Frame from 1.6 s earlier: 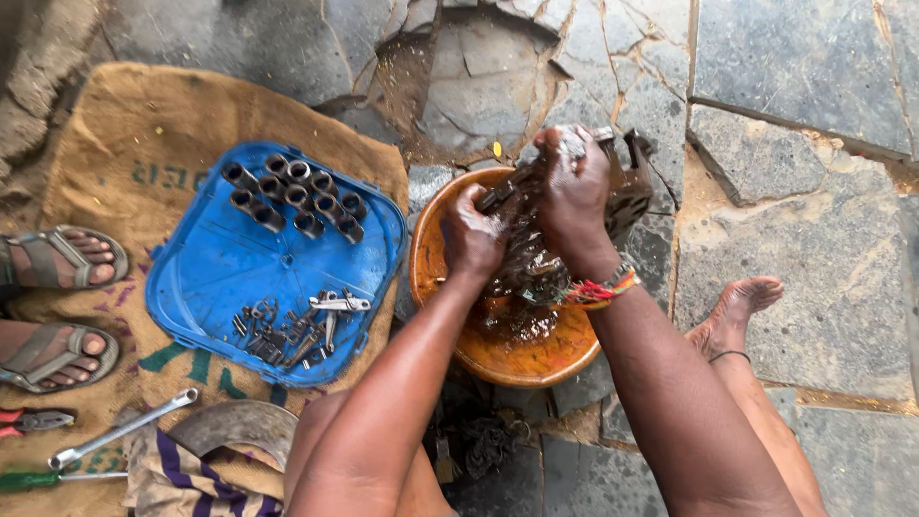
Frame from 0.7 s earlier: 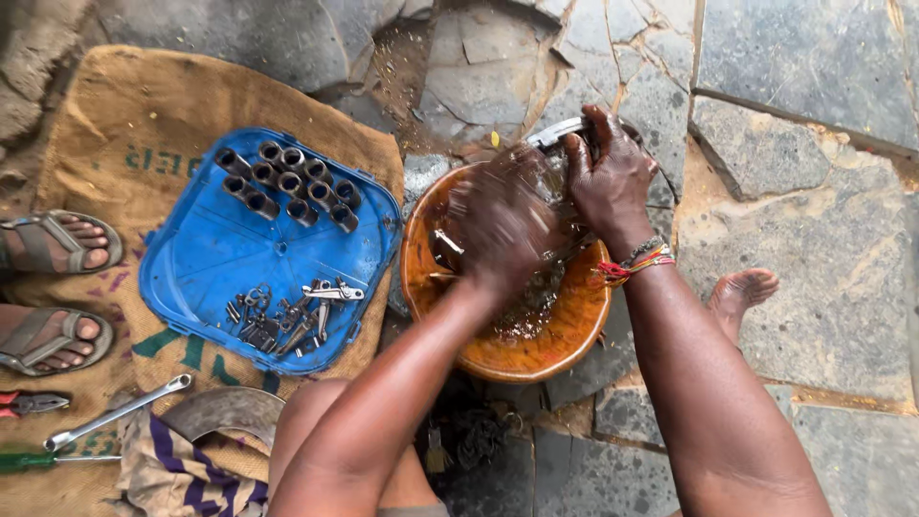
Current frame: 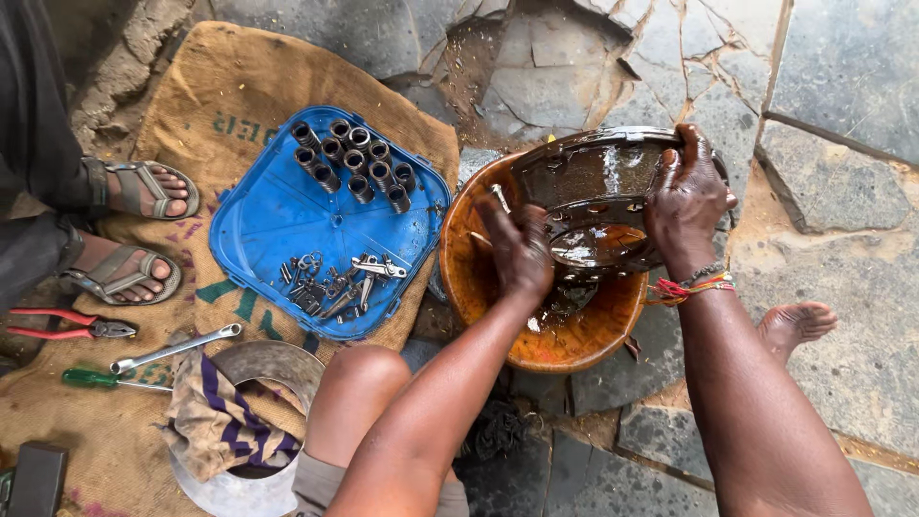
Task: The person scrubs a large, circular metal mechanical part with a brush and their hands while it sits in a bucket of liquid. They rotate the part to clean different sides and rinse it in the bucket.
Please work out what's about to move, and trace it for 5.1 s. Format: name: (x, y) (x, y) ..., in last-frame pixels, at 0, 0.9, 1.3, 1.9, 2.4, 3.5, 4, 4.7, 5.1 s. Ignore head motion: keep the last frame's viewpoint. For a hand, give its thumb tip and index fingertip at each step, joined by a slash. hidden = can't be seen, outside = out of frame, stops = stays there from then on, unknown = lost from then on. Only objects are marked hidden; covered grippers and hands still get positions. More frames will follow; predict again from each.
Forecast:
round dark metal clutch cover: (596, 201) (602, 209) (606, 210) (641, 214) (631, 206) (637, 207) (626, 207) stops
small dark wet scrubbing rag: (569, 294) (572, 294) (572, 294) (610, 258) (653, 238) (545, 322) (545, 322) (595, 302) (701, 194)
left hand: (533, 213)/(483, 196) (498, 153)/(506, 190) (613, 163)/(598, 143) (615, 163)/(602, 148) (605, 155)/(589, 141) (604, 154)/(586, 147) (593, 147)/(579, 143) (591, 151)/(573, 149) (592, 155)/(592, 146)
right hand: (672, 147)/(682, 124) (686, 166)/(697, 137) (676, 177)/(701, 145) (564, 259)/(577, 243) (630, 267)/(634, 236) (570, 318)/(569, 304) (564, 316)/(569, 303) (595, 319)/(595, 314) (678, 217)/(676, 206)

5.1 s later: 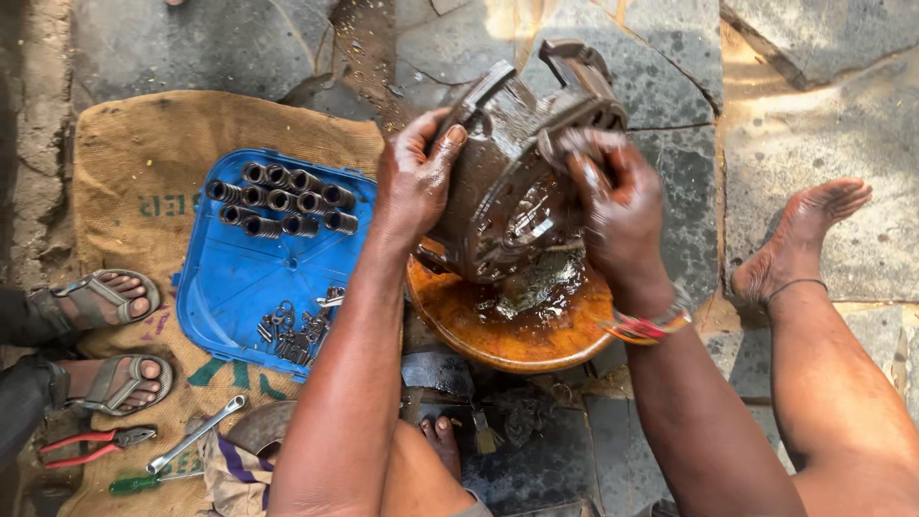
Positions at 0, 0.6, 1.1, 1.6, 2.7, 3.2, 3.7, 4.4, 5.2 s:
round dark metal clutch cover: (520, 169) (525, 155) (530, 156) (512, 185) (510, 188) (512, 188) (504, 170) (527, 176) (538, 184)
small dark wet scrubbing rag: (563, 146) (454, 169) (458, 175) (574, 112) (609, 96) (607, 96) hidden hidden hidden
left hand: (460, 128)/(463, 112) (446, 136)/(464, 130) (450, 144)/(462, 118) (468, 141)/(464, 133) (453, 152)/(433, 159) (444, 163)/(426, 177) (429, 147)/(416, 168) (456, 150)/(427, 178) (486, 153)/(465, 161)
right hand: (578, 162)/(576, 146) (467, 221)/(443, 195) (468, 223)/(438, 204) (584, 107)/(574, 95) (615, 95)/(610, 90) (594, 91)/(588, 86) (606, 144)/(596, 126) (531, 258)/(525, 253) (508, 260)/(500, 254)

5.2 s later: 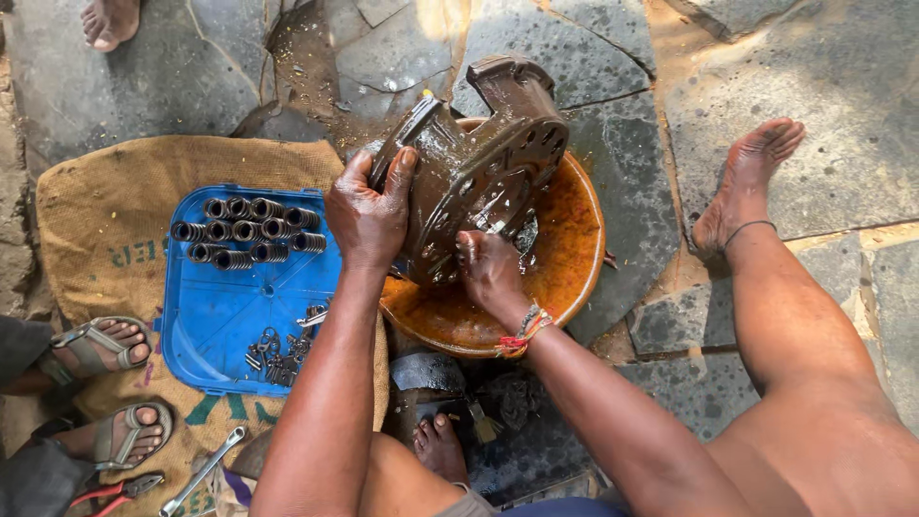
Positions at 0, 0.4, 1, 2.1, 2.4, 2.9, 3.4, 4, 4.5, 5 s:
round dark metal clutch cover: (471, 172) (469, 172) (475, 174) (468, 173) (478, 176) (492, 173) (493, 148) (469, 185) (470, 202) (427, 219)
small dark wet scrubbing rag: hidden (512, 192) (546, 189) (517, 250) (516, 268) (558, 212) (625, 124) (579, 136) (573, 151) (432, 185)
left hand: (412, 151)/(398, 161) (413, 150)/(401, 153) (415, 146)/(402, 154) (402, 160)/(384, 153) (487, 190)/(438, 130) (486, 201)/(444, 193) (371, 197)/(366, 181) (372, 256)/(390, 240) (428, 194)/(389, 168) (432, 235)/(371, 174)
right hand: (473, 249)/(465, 244) (531, 175)/(519, 166) (547, 188)/(559, 175) (533, 244)/(530, 235) (549, 212)/(507, 216) (571, 187)/(531, 175) (597, 119)/(610, 103) (538, 133)/(561, 115) (545, 143)/(555, 132) (430, 195)/(429, 177)

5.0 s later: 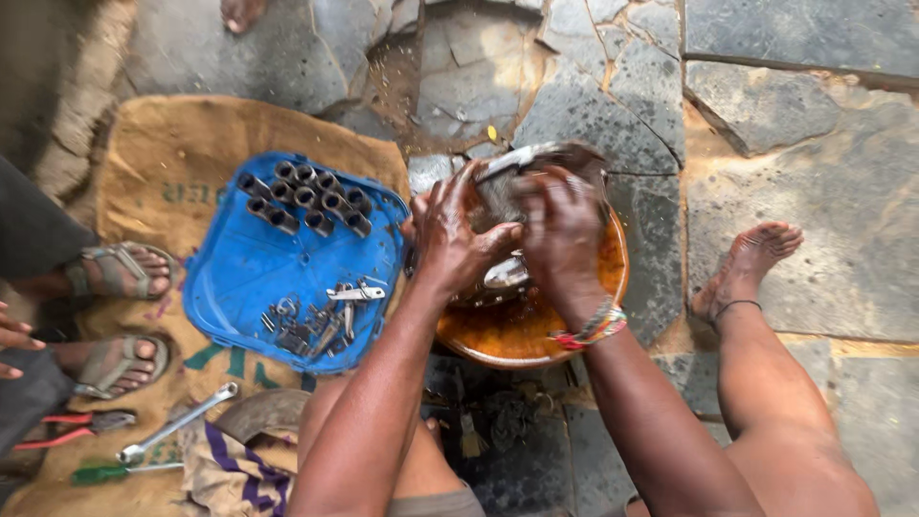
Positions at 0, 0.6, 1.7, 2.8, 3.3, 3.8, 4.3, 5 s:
round dark metal clutch cover: (514, 215) (514, 219) (536, 210) (530, 212) (546, 214) (552, 217) (546, 230) (569, 230)
small dark wet scrubbing rag: (534, 187) (534, 202) (570, 184) (545, 229) (529, 220) (551, 208) (610, 198) (637, 173)
left hand: (509, 232)/(474, 167) (516, 222)/(515, 163) (550, 245)/(517, 158) (541, 237)/(519, 160) (530, 236)/(520, 163) (550, 250)/(515, 168) (550, 267)/(520, 183) (550, 276)/(531, 190)
right hand: (531, 195)/(533, 180) (517, 208)/(536, 190) (559, 182)/(568, 170) (539, 240)/(542, 224) (542, 236)/(540, 210) (569, 215)/(563, 202) (606, 190)/(611, 189) (642, 158)/(633, 158)

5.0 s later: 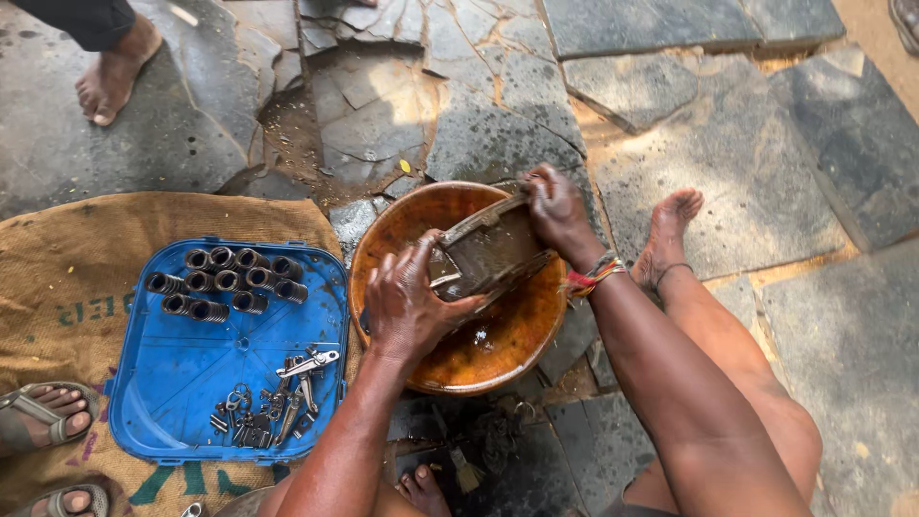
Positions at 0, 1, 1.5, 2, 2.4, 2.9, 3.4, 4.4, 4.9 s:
round dark metal clutch cover: (485, 256) (474, 246) (469, 260) (487, 255) (478, 261) (472, 251) (458, 256) (446, 254) (479, 239)
small dark wet scrubbing rag: (528, 187) (538, 189) (537, 205) (553, 199) (541, 208) (552, 230) (538, 263) (495, 328) (475, 358)
left hand: (480, 303)/(437, 231) (469, 284)/(427, 214) (469, 281)/(428, 214) (460, 287)/(420, 221) (464, 287)/(423, 221) (453, 283)/(408, 218) (442, 273)/(387, 215) (445, 254)/(390, 203) (482, 254)/(414, 198)
right hand: (528, 173)/(521, 175) (532, 203)/(536, 187) (535, 200)/(532, 200) (562, 197)/(560, 189) (536, 212)/(534, 208) (553, 234)/(554, 218) (536, 261)/(536, 255) (512, 290)/(500, 278) (481, 339)/(471, 343)

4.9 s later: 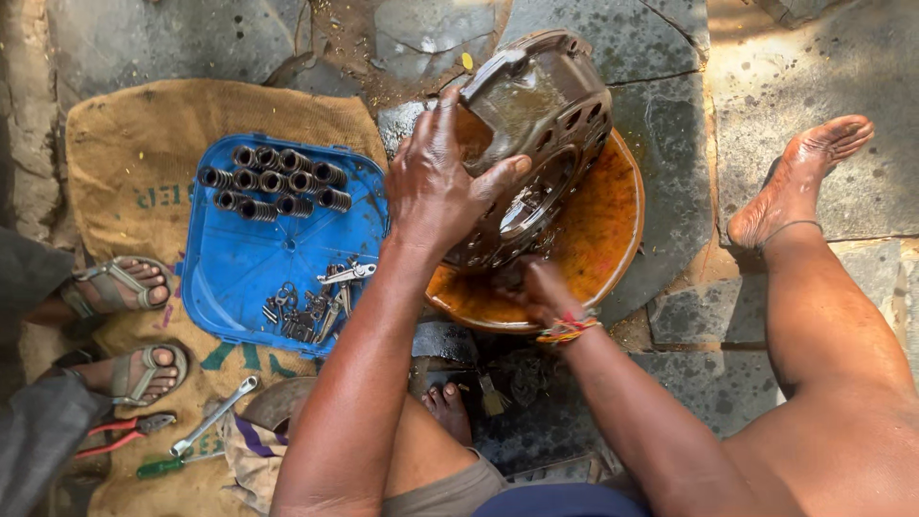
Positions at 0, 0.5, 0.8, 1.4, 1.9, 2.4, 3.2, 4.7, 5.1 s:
round dark metal clutch cover: (524, 151) (510, 174) (516, 217) (524, 207) (534, 216) (540, 190) (535, 183) (529, 185) (537, 191)
small dark wet scrubbing rag: (510, 276) (584, 131) (522, 133) (523, 177) (472, 203) (531, 208) (507, 186) (545, 174) (530, 232)
left hand: (524, 170)/(448, 84) (521, 179)/(463, 97) (523, 183)/(465, 105) (540, 185)/(504, 160) (460, 224)/(460, 202) (514, 210)/(519, 203) (496, 180)/(498, 164) (521, 182)/(546, 171) (515, 244)/(529, 229)
right hand: (521, 257)/(509, 260) (593, 139)/(596, 112) (514, 164)/(517, 133) (610, 140)/(655, 98) (590, 174)/(611, 123) (585, 160)/(608, 107) (582, 152)/(606, 106) (575, 157)/(594, 111) (591, 161)/(600, 112)

